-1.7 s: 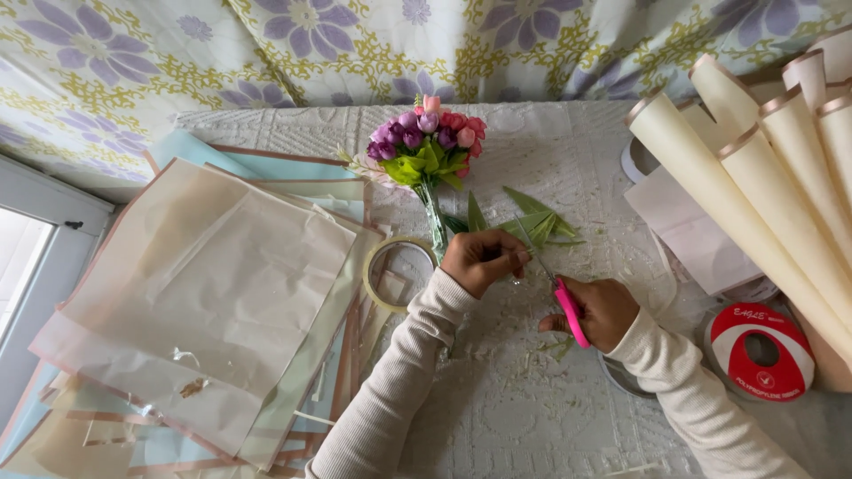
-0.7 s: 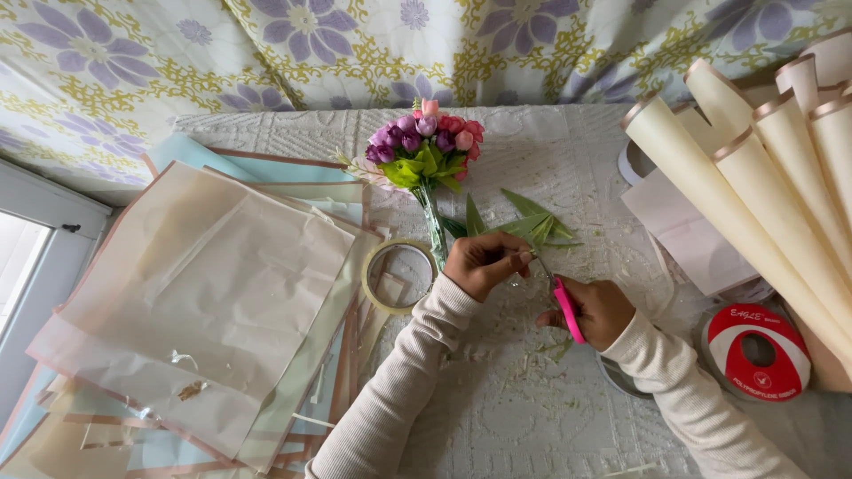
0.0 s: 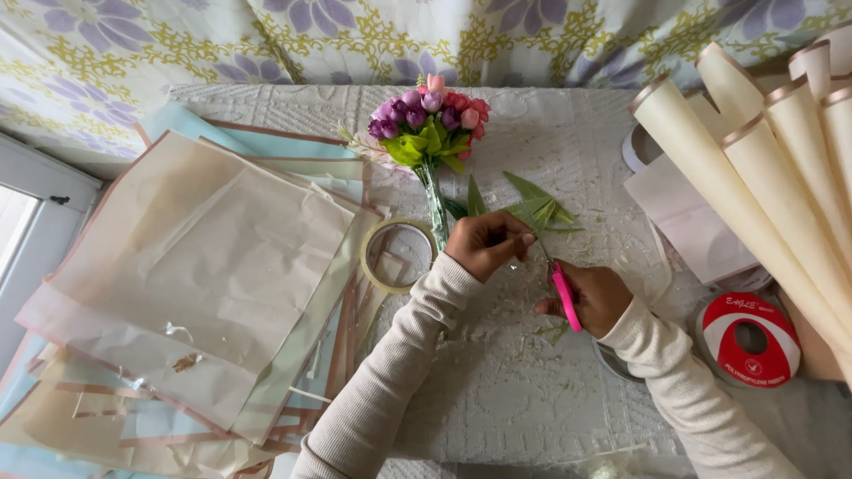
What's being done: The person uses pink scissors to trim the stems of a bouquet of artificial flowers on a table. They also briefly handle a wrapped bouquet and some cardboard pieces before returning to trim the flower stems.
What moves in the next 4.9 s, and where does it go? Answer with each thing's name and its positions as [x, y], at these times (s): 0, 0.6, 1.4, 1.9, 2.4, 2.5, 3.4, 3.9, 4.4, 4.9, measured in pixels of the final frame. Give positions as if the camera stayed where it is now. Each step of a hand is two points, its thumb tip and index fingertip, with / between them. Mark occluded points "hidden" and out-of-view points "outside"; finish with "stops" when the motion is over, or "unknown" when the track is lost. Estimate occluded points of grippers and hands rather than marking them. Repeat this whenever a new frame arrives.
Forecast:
right hand: [534, 307]/[557, 289] [535, 321]/[554, 292] [533, 309]/[553, 287] [533, 309]/[551, 283] [533, 308]/[550, 275] [532, 308]/[554, 280] [527, 301]/[550, 268] [531, 307]/[554, 282] [528, 308]/[549, 268] [530, 298]/[552, 275]

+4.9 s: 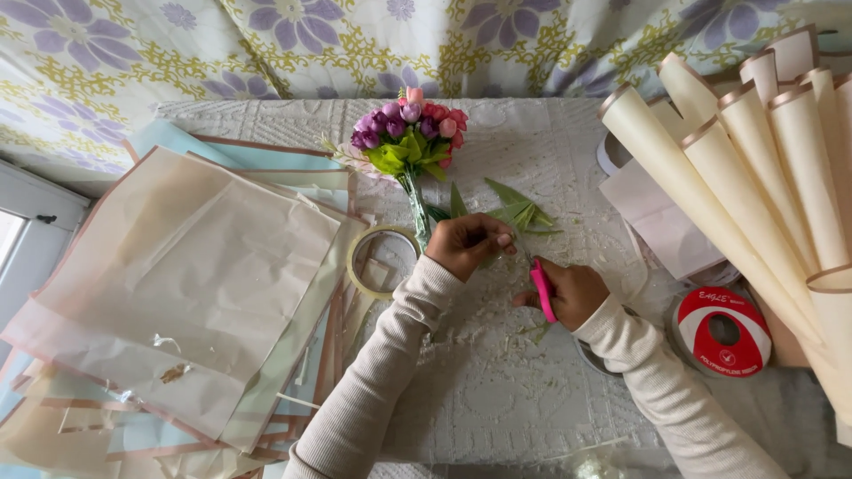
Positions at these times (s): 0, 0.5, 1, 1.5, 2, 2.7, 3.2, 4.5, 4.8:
pink-handled scissors: [537, 271] [529, 278] [532, 278] [535, 273] [544, 272] [676, 293] outside outside outside
cream paper-wrapped bouquet: [780, 205] [780, 205] [780, 205] [780, 205] [780, 205] [780, 205] [780, 205] outside outside
left hand: [511, 239]/[514, 237] [515, 241]/[514, 240] [510, 237]/[512, 235] [513, 241]/[513, 239] [513, 239]/[513, 239] [525, 266]/[519, 257] [517, 269]/[517, 257] outside outside
right hand: [511, 301]/[533, 278] [510, 309]/[531, 273] [512, 310]/[533, 285] [510, 306]/[532, 272] [511, 301]/[532, 274] [532, 301]/[558, 270] [611, 349]/[641, 320] [782, 469]/outside outside

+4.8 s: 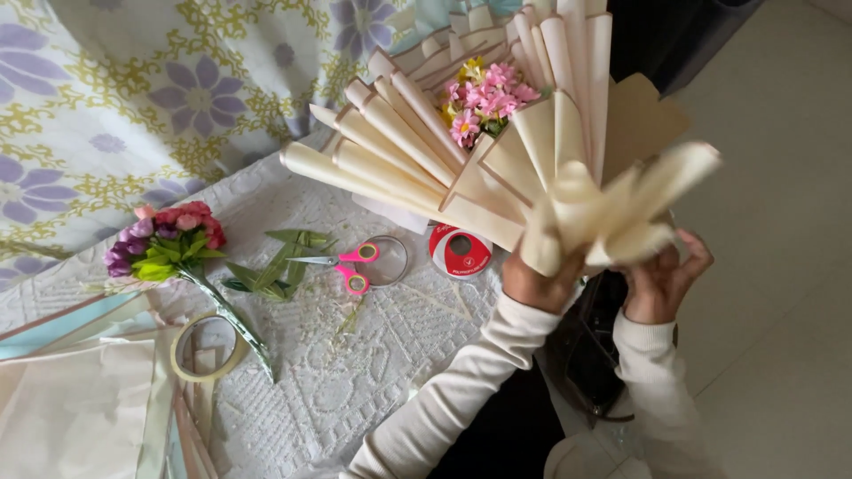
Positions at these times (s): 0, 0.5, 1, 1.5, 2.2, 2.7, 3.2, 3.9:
cream paper-wrapped bouquet: [513, 153] [504, 163] [501, 168] [463, 200] [449, 200] stops
left hand: [585, 248]/[548, 215] [505, 230]/[462, 215] [541, 230]/[523, 186] [572, 301]/[564, 254] [562, 288]/[531, 235] [539, 274]/[482, 221] [537, 264]/[481, 216] [539, 272]/[482, 219]
right hand: [625, 255]/[680, 240] [592, 206]/[598, 199] [694, 231]/[611, 195] [552, 211]/[559, 201] [561, 240]/[560, 238] [546, 260]/[557, 238] [602, 249]/[582, 253] [558, 289]/[564, 267]

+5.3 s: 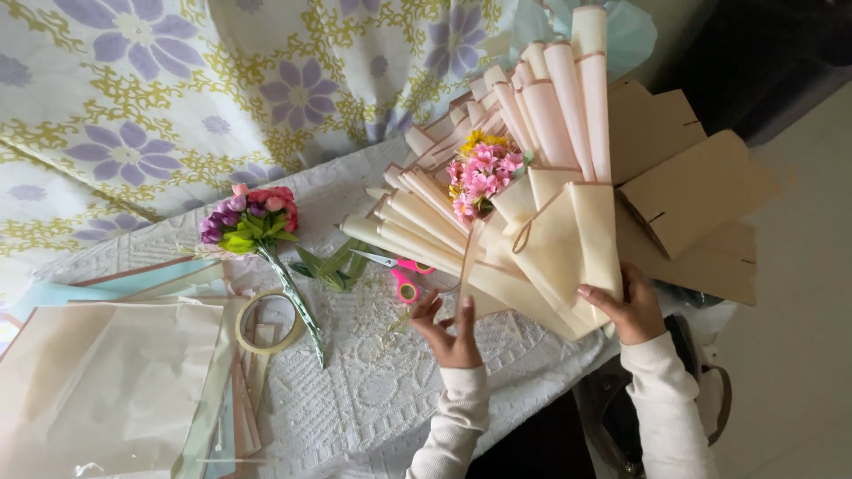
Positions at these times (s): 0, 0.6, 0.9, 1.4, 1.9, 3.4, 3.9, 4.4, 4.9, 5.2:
pink-handled scissors: [401, 269] [401, 269] [401, 269] [401, 269] [401, 269] [401, 269] [401, 269] [382, 266] [337, 259] [303, 258]
bunch of pink and purple artificial flowers: [260, 238] [260, 238] [260, 238] [260, 238] [254, 241] [279, 203] [248, 211] [232, 227] [220, 224] [220, 224]
cream paper-wrapped bouquet: [519, 206] [624, 114] [615, 122] [401, 118] stops
pale pinkish-white paper sheet: [469, 266] [450, 187] stops
left hand: [468, 299]/[436, 296] [629, 212]/[564, 181] [595, 214]/[553, 183] [443, 239]/[436, 233] [260, 273]/[253, 266] [318, 253]/[299, 234] [317, 254]/[283, 223] [283, 270]/[244, 253] [344, 257]/[347, 253] [311, 252]/[318, 265]
right hand: [583, 287]/[592, 271] [694, 198]/[679, 176] [695, 199]/[688, 208] [496, 299]/[496, 292] [327, 260]/[335, 275] [345, 264]/[340, 259] [334, 282]/[334, 263] [389, 280]/[391, 257] [350, 275]/[348, 249] [337, 258]/[339, 243]

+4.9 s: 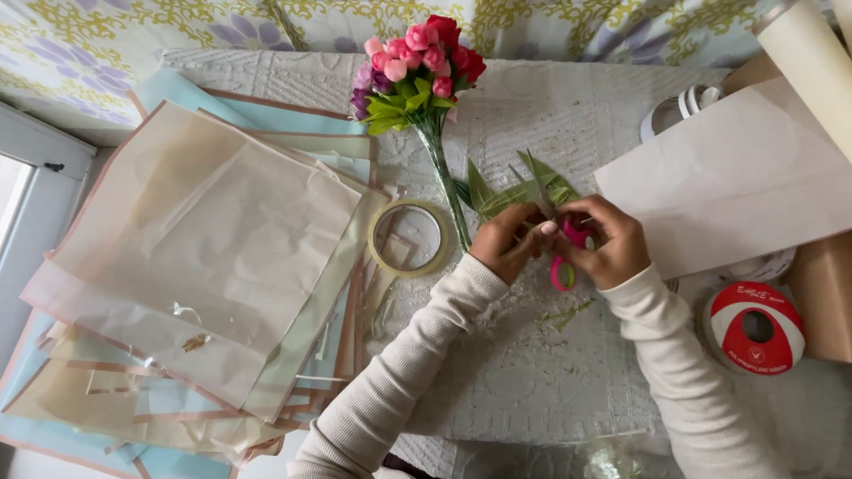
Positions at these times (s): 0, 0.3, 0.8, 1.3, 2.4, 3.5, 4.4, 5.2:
pink-handled scissors: [560, 230] [528, 215] [562, 213] [601, 188] [542, 224] stops
left hand: [556, 225]/[552, 216] [518, 199]/[516, 219] [535, 217]/[543, 206] [543, 233]/[542, 233] [519, 205]/[516, 201] [534, 224]/[536, 220] [511, 209]/[518, 196] [518, 214]/[522, 210]
right hand: [543, 245]/[557, 212] [556, 227]/[563, 206] [563, 244]/[567, 197] [564, 220]/[604, 184] [535, 258]/[540, 209] [526, 267]/[545, 221] [532, 263]/[542, 218] [541, 261]/[543, 219]

